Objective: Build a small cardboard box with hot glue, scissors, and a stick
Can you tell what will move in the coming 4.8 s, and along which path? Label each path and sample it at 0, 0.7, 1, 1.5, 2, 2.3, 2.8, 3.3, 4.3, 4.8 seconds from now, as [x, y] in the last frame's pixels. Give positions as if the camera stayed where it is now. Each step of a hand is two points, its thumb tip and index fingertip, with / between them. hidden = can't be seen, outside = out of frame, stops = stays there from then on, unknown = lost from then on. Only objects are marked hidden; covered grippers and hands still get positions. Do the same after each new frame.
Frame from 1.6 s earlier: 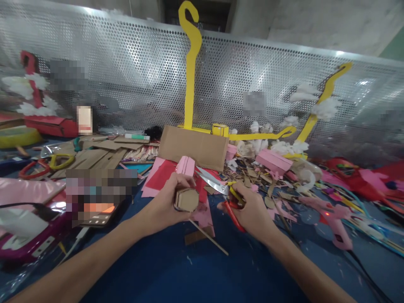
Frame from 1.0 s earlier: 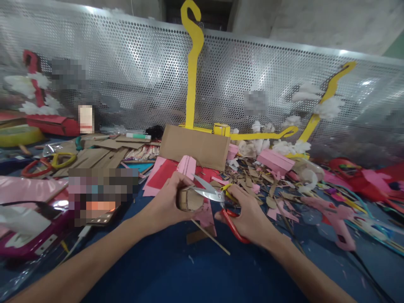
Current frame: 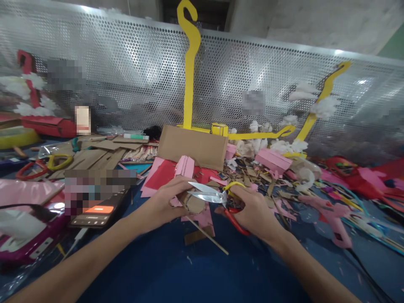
hexagonal brown cardboard box: [194, 203] [194, 200] [193, 200] [183, 180] [181, 177] [183, 175] [184, 175] [182, 174] [182, 177] [180, 185]
scissors with red and yellow handles: [223, 199] [224, 195] [222, 198] [233, 187] [228, 188] [228, 187] [227, 187] [224, 192] [225, 190] [220, 200]
left hand: [193, 209]/[203, 190] [193, 206]/[202, 186] [195, 207]/[201, 190] [182, 176]/[187, 170] [182, 173]/[184, 171] [186, 181]/[185, 172] [186, 179]/[186, 171] [175, 172]/[182, 169] [177, 172]/[184, 171] [184, 177]/[191, 183]
right hand: [225, 204]/[227, 199] [223, 204]/[228, 195] [223, 206]/[226, 192] [226, 191]/[238, 189] [222, 195]/[232, 190] [223, 196]/[231, 190] [222, 196]/[231, 190] [222, 198]/[230, 190] [223, 196]/[232, 189] [223, 204]/[228, 193]

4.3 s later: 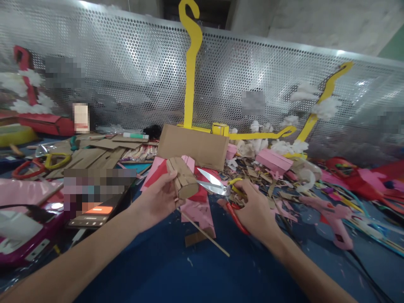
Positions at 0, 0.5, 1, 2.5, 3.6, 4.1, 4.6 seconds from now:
hexagonal brown cardboard box: [182, 178] [180, 186] [185, 188] stops
scissors with red and yellow handles: [226, 191] [221, 201] [221, 206] [221, 204] [219, 209] [224, 199] [220, 207]
left hand: [178, 172]/[185, 172] [185, 178]/[192, 184] [191, 187]/[197, 192] [191, 183]/[197, 194] [192, 184]/[197, 194] [188, 181]/[197, 190] [190, 181]/[196, 198]
right hand: [224, 197]/[233, 190] [224, 206]/[229, 195] [232, 207]/[230, 200] [222, 207]/[225, 198] [230, 205]/[231, 209] [228, 203]/[231, 201] [224, 207]/[224, 200]

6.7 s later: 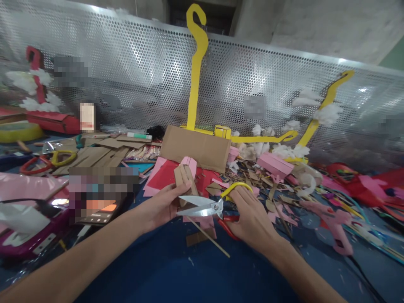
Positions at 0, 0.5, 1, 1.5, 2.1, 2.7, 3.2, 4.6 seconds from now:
hexagonal brown cardboard box: [186, 185] [190, 188] [191, 186] [193, 190] [194, 183] [193, 177] [184, 181] [187, 183]
scissors with red and yellow handles: [217, 208] [231, 189] [228, 189] [228, 189] [233, 185] [231, 189] [222, 196] [226, 193]
left hand: [194, 182]/[195, 187] [196, 189]/[198, 185] [195, 188]/[198, 180] [193, 184]/[193, 175] [187, 179]/[189, 174] [184, 177]/[193, 174] [200, 195]/[199, 179] [180, 175]/[191, 181]
right hand: [229, 210]/[224, 200] [228, 196]/[235, 190] [224, 198]/[231, 192] [225, 197]/[231, 190] [228, 192]/[238, 196] [224, 199]/[235, 200] [225, 206]/[228, 199] [227, 201]/[229, 192]

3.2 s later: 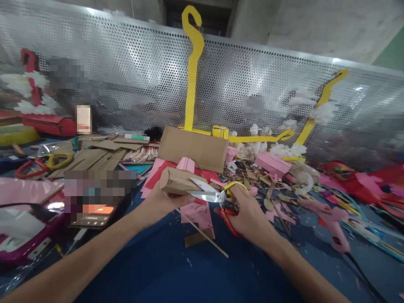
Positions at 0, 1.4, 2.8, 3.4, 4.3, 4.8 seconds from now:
scissors with red and yellow handles: [220, 197] [224, 193] [222, 193] [223, 193] [225, 191] [220, 192]
left hand: [197, 196]/[196, 180] [177, 176]/[189, 182] [184, 176]/[184, 169] [185, 179]/[183, 168] [188, 181]/[184, 167] [191, 185]/[187, 166]

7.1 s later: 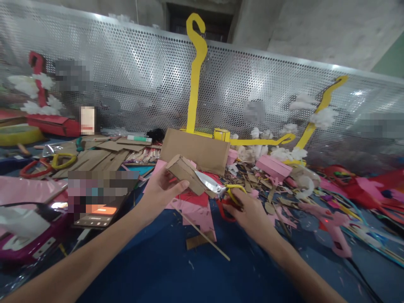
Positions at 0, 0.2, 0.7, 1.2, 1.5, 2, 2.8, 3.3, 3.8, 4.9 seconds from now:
hexagonal brown cardboard box: [187, 175] [188, 176] [189, 178] [189, 179] [189, 179] [189, 179] [188, 178] [191, 178] [187, 176] [187, 187]
left hand: [189, 182]/[186, 166] [190, 182]/[186, 165] [192, 185]/[188, 165] [192, 186]/[188, 165] [192, 187]/[188, 167] [191, 185]/[186, 166] [190, 184]/[186, 167] [192, 186]/[189, 165] [193, 189]/[192, 174] [192, 196]/[196, 175]
right hand: [227, 203]/[229, 204] [226, 205]/[227, 196] [226, 207]/[227, 200] [227, 207]/[232, 209] [227, 209]/[235, 211] [226, 208]/[236, 211] [227, 205]/[233, 209] [227, 205]/[229, 193] [225, 209]/[227, 197] [225, 211]/[227, 201]

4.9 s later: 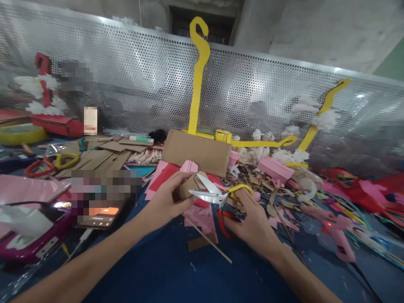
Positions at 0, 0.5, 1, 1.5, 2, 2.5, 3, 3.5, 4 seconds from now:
scissors with red and yellow handles: [222, 199] [221, 200] [220, 200] [218, 201] [218, 200] [218, 200] [227, 194] [224, 196] [230, 190]
left hand: [194, 197]/[198, 176] [189, 193]/[194, 170] [184, 198]/[195, 174] [184, 198]/[194, 174] [184, 199]/[193, 174] [185, 199]/[194, 175] [184, 198]/[194, 176] [190, 198]/[193, 176] [192, 181]/[192, 176]
right hand: [227, 212]/[229, 202] [226, 215]/[228, 205] [224, 216]/[226, 206] [221, 217]/[231, 216] [223, 217]/[233, 217] [223, 217]/[231, 217] [226, 207]/[230, 203] [225, 211]/[228, 202] [227, 202]/[234, 197]

